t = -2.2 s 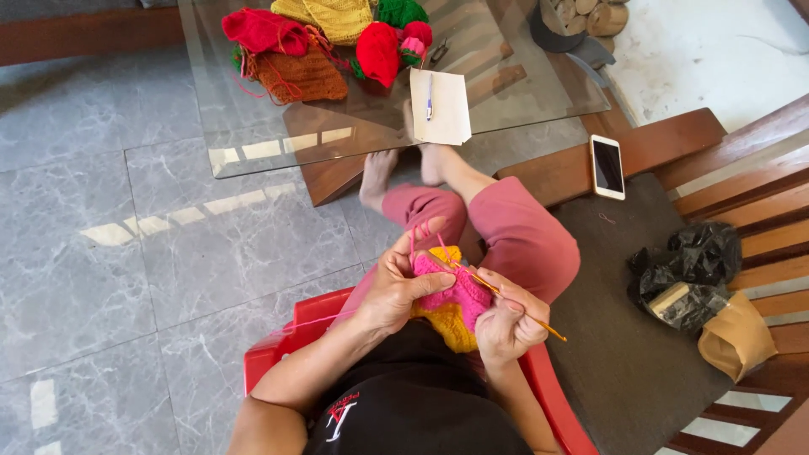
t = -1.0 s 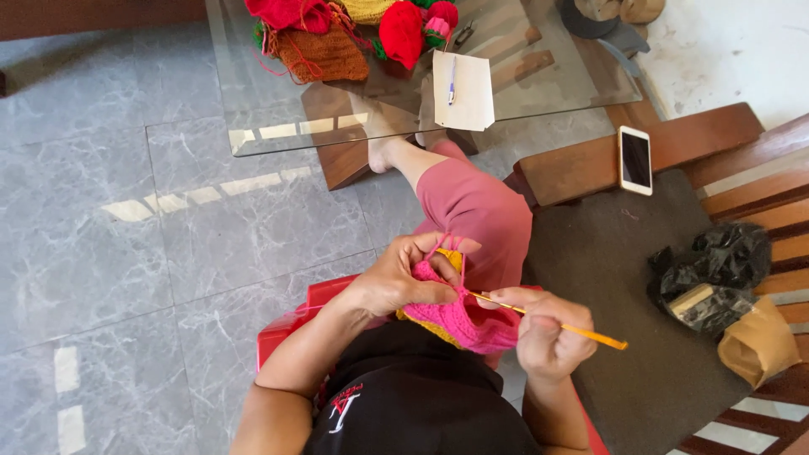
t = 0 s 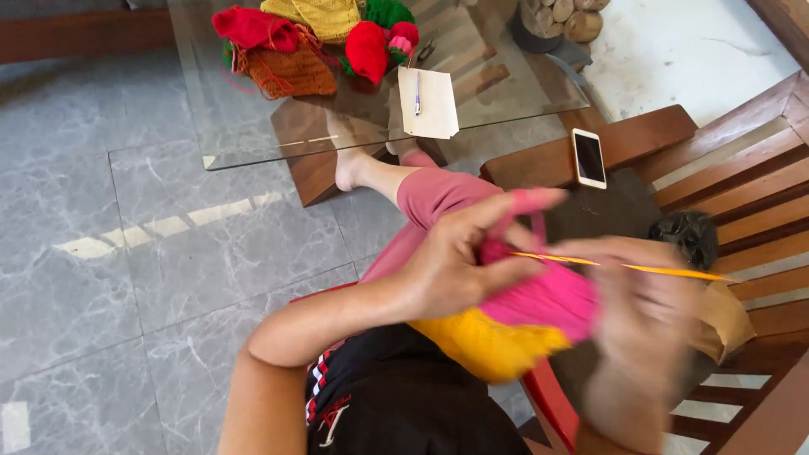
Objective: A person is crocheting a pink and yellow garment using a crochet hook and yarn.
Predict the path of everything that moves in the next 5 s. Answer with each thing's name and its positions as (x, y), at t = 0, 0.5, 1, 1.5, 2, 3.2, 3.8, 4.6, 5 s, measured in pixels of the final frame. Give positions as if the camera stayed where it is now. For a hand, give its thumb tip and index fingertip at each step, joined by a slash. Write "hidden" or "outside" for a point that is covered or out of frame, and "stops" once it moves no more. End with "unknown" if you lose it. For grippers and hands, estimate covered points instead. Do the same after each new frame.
gold crochet hook: (619, 265) (505, 266) (513, 271) (489, 259) (523, 264) (502, 298) (497, 270) (511, 285) (498, 286)
pink and yellow crocheted garment: (518, 316) (454, 295) (460, 291) (459, 291) (457, 290) (453, 291) (459, 298) (454, 299) (463, 302)
left hand: (547, 274)/(558, 201) (458, 253)/(444, 201) (461, 271)/(454, 207) (465, 272)/(452, 210) (460, 273)/(458, 211) (454, 271)/(449, 216) (466, 274)/(461, 242) (436, 241)/(433, 253) (442, 305)/(467, 233)
right hand: (600, 262)/(566, 257) (506, 261)/(489, 256) (523, 269)/(505, 265) (491, 283)/(489, 272) (547, 263)/(527, 265) (498, 311)/(488, 289) (519, 270)/(500, 268) (526, 278)/(500, 286) (512, 281)/(490, 285)

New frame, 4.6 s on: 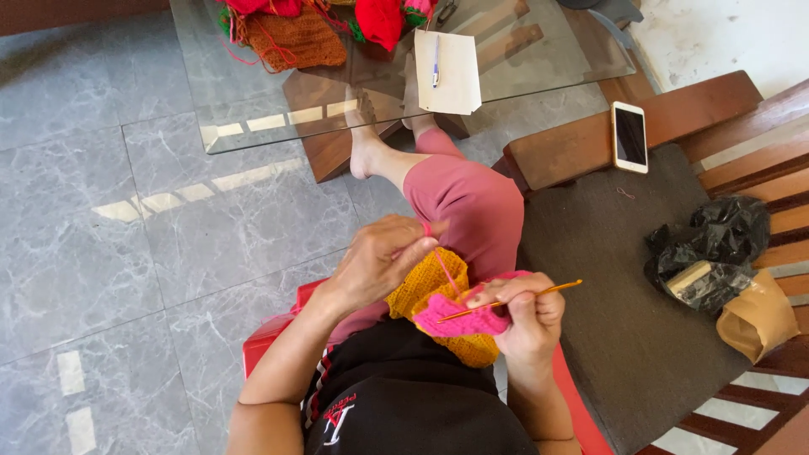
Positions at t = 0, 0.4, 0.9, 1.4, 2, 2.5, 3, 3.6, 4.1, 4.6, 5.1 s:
gold crochet hook: (512, 300) (499, 299) (514, 292) (480, 301) (474, 278) (517, 319) (506, 294) (511, 292) (488, 292) (514, 307) (531, 319)
left hand: (435, 248)/(432, 260) (436, 321)/(467, 244) (462, 308)/(465, 212) (457, 277)/(444, 216) (460, 290)/(445, 211) (449, 274)/(454, 236) (458, 286)/(468, 250) (403, 285)/(436, 263) (478, 293)/(462, 225) (460, 291)/(458, 227) (446, 274)/(451, 264)
right hand: (529, 294)/(501, 300) (513, 296)/(490, 297) (535, 297)/(509, 291) (469, 300)/(476, 290) (475, 299)/(474, 288) (518, 325)/(517, 307) (523, 295)/(502, 289) (532, 284)/(507, 290) (476, 289)/(477, 279) (530, 325)/(511, 303) (536, 322)/(524, 306)

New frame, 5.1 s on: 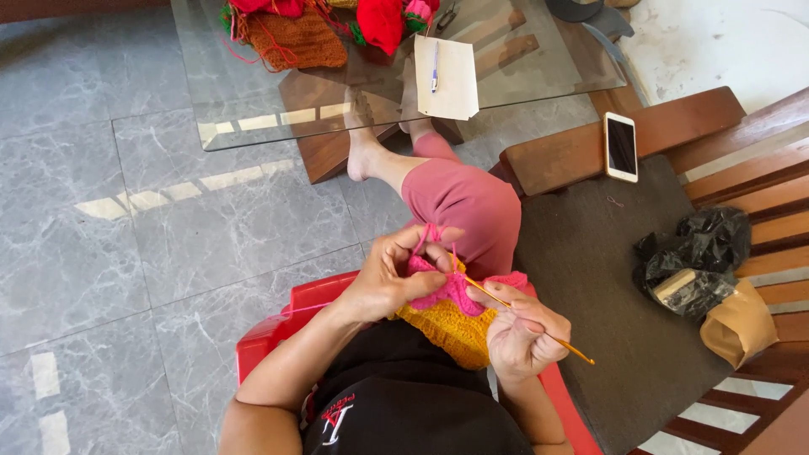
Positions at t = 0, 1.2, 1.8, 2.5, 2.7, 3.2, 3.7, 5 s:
gold crochet hook: (527, 320) (508, 335) (526, 328) (522, 292) (516, 295) (528, 296) (501, 296) (483, 319)
left hand: (445, 274)/(451, 264) (445, 283)/(455, 237) (445, 295)/(460, 260) (442, 294)/(443, 280) (423, 260)/(387, 270) (460, 312)/(449, 211) (458, 295)/(459, 224) (447, 261)/(446, 242)
right hand: (532, 323)/(520, 307) (511, 346)/(507, 329) (533, 336)/(522, 321) (551, 288)/(523, 292) (534, 281)/(510, 293) (549, 287)/(529, 291) (487, 277)/(490, 278) (475, 315)/(474, 301)

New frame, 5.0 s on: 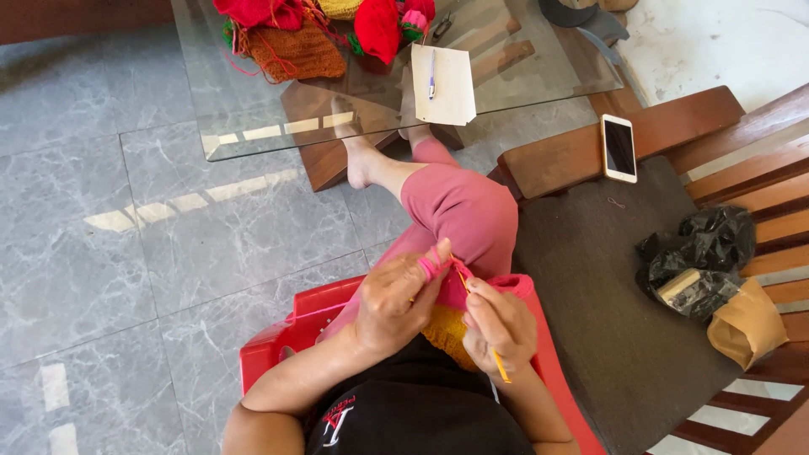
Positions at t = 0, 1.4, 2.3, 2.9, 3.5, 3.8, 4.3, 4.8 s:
gold crochet hook: (482, 320) (499, 298) (519, 309) (529, 294) (525, 291) (559, 298) (513, 290) (500, 296)
pink and yellow crocheted garment: (450, 311) (457, 310) (454, 308) (452, 310) (457, 316) (473, 322) (453, 316) (452, 313)
left hand: (445, 263)/(443, 244) (465, 303)/(460, 234) (455, 299)/(441, 212) (449, 287)/(454, 231) (423, 282)/(417, 286) (423, 300)/(395, 319) (428, 282)/(403, 296) (455, 291)/(449, 222)
right hand: (474, 317)/(473, 303) (511, 300)/(491, 294) (536, 318)/(514, 307) (545, 291)/(527, 288) (552, 282)/(529, 286) (592, 284)/(566, 291) (529, 281)/(506, 287) (515, 293)/(495, 291)

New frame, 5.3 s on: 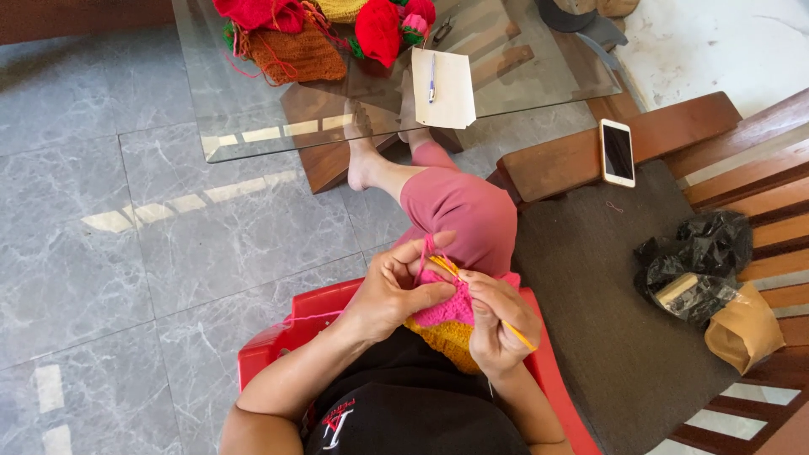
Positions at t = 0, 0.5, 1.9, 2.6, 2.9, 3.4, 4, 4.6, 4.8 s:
gold crochet hook: (482, 302) (485, 309) (518, 324) (485, 306) (478, 295) (520, 290) (522, 301) (478, 321) (480, 302)
left hand: (456, 294)/(451, 234) (451, 294)/(454, 233) (431, 300)/(431, 277) (451, 286)/(400, 203) (450, 306)/(440, 215) (445, 306)/(445, 229) (443, 297)/(443, 231) (443, 277)/(430, 242) (441, 289)/(444, 229)
right hand: (476, 300)/(471, 291) (483, 309)/(478, 303) (525, 329)/(512, 318) (491, 313)/(482, 297) (489, 310)/(483, 294) (548, 288)/(525, 290) (542, 302)/(519, 298) (479, 325)/(477, 311) (490, 326)/(484, 308)

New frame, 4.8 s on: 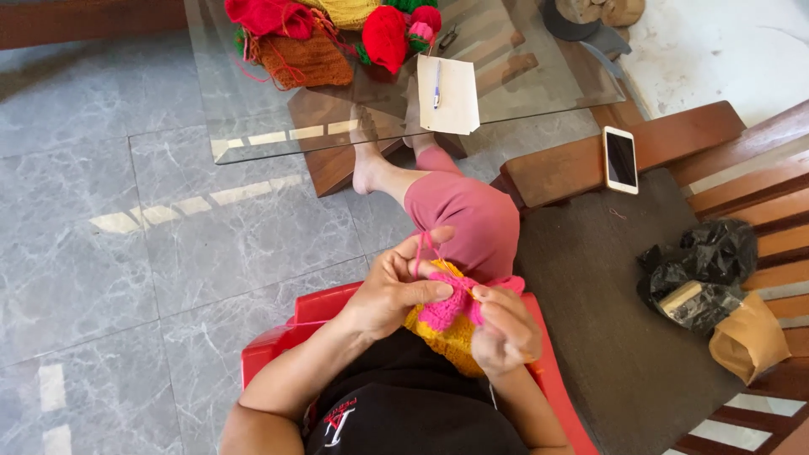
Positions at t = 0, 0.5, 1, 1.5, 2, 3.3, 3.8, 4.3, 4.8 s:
gold crochet hook: (485, 305) (522, 310) (526, 289) (526, 311) (533, 313) (515, 308) (521, 320) (519, 331) (521, 293)
left hand: (446, 290)/(450, 231) (446, 280)/(445, 242) (435, 262)/(422, 270) (369, 268)/(349, 297) (430, 281)/(406, 299) (454, 298)/(445, 227) (444, 290)/(453, 241) (439, 289)/(449, 249) (453, 296)/(457, 265)
right hand: (495, 328)/(489, 310) (527, 301)/(517, 306) (554, 290)/(528, 289) (532, 309)/(513, 307) (537, 313)/(517, 313) (526, 314)/(506, 303) (528, 323)/(516, 311) (519, 330)/(516, 319) (546, 296)/(519, 292)

